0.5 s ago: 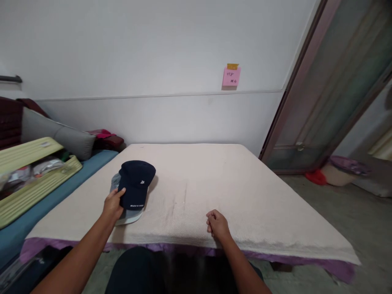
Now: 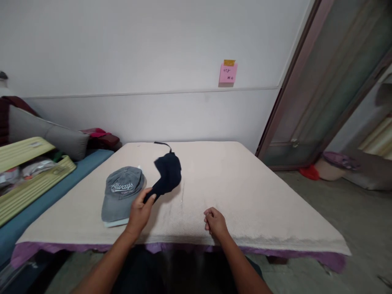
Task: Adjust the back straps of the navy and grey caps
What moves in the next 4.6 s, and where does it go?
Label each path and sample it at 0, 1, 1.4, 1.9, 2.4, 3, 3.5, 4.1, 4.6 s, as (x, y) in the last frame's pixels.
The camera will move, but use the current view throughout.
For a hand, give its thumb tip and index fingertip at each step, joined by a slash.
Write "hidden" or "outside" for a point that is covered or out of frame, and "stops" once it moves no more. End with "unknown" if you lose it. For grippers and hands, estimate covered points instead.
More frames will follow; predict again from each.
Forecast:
navy baseball cap: (167, 175) (187, 203) (195, 203) (198, 210) (190, 223) (193, 217) (191, 220) (192, 229) (197, 230)
left hand: (155, 195)/(153, 189) (186, 224)/(192, 220) (183, 225)/(189, 218) (175, 214)/(175, 209) (174, 227)/(177, 220) (179, 195)/(185, 196) (183, 202)/(186, 198) (187, 212)/(192, 207) (191, 205)/(193, 203)

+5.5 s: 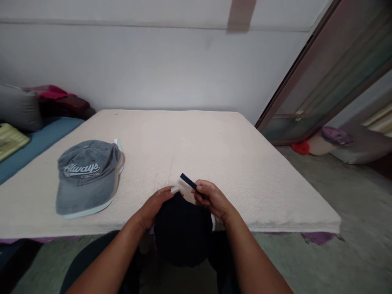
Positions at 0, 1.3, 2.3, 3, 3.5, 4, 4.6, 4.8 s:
navy baseball cap: (183, 230) (178, 222) (172, 225) (174, 227) stops
left hand: (177, 192)/(183, 191) (169, 181)/(174, 186) (171, 188)/(171, 191) (175, 190)/(176, 186) (176, 191)/(177, 189) stops
right hand: (196, 188)/(196, 193) (186, 170)/(186, 179) (176, 189)/(178, 192) (188, 183)/(190, 185) (183, 187)/(186, 190) (183, 190)/(185, 191) (181, 185)/(186, 191) (181, 186)/(186, 192)

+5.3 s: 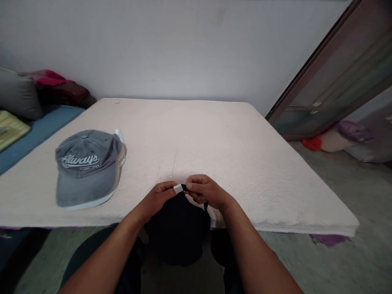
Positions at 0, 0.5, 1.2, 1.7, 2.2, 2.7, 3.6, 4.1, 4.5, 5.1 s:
left hand: (180, 190)/(182, 190) (179, 189)/(181, 189) (178, 188)/(180, 189) (180, 191)/(182, 193) (182, 195)/(182, 196) (182, 195)/(182, 198) (180, 193)/(183, 190) (182, 196)/(186, 194) (180, 193)/(182, 192) (180, 194)/(182, 193)
right hand: (187, 185)/(190, 191) (186, 187)/(191, 194) (188, 185)/(191, 192) (186, 189)/(189, 196) (187, 193)/(190, 198) (187, 196)/(188, 194) (187, 188)/(181, 186) (187, 191)/(183, 186) (189, 190)/(184, 185) (188, 193)/(183, 188)

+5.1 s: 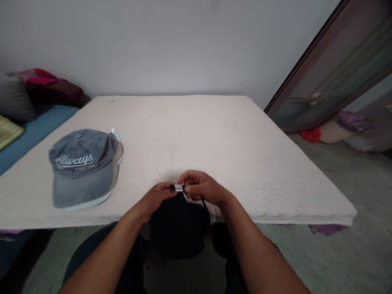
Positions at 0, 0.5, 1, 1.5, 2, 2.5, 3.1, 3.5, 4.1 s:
left hand: (178, 191)/(180, 190) (180, 191)/(183, 192) (180, 191)/(176, 189) (181, 192)/(178, 190) (177, 188)/(173, 187) (181, 194)/(177, 189) (175, 186)/(176, 198) (174, 196)/(179, 199) (173, 192)/(180, 193)
right hand: (185, 190)/(180, 184) (185, 190)/(179, 185) (186, 188)/(179, 183) (184, 191)/(179, 185) (186, 188)/(189, 193) (184, 188)/(189, 191) (181, 193)/(186, 195) (182, 192)/(183, 191) (184, 193)/(185, 191)

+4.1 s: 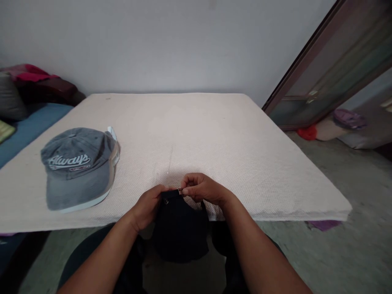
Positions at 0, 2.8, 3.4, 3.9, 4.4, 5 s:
navy baseball cap: (181, 228) (173, 172) (257, 104) (258, 119) stops
left hand: (171, 191)/(178, 192) (141, 153)/(141, 140) (181, 160)/(185, 156) (183, 166)/(187, 162) (157, 163)/(157, 160) (103, 200)/(96, 199)
right hand: (183, 192)/(184, 190) (227, 189)/(217, 180) (274, 125)/(275, 121) (279, 131)/(278, 132) (273, 146)/(274, 143) (249, 158)/(249, 157)

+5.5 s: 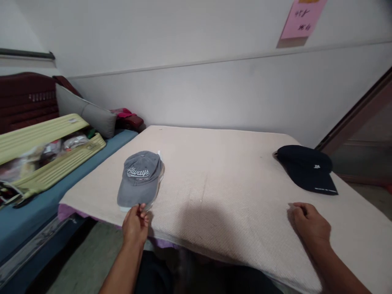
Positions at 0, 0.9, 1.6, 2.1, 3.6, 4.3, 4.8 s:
grey baseball cap with 'Always' lettering: (144, 174) (139, 175) (150, 164) (209, 201) (207, 238) (207, 246) (211, 243)
right hand: (295, 208)/(293, 206) (295, 208)/(294, 206) (285, 204)/(285, 202) (228, 184)/(221, 183) (231, 212)/(226, 208) (228, 191)/(225, 194) (220, 192)/(221, 194)

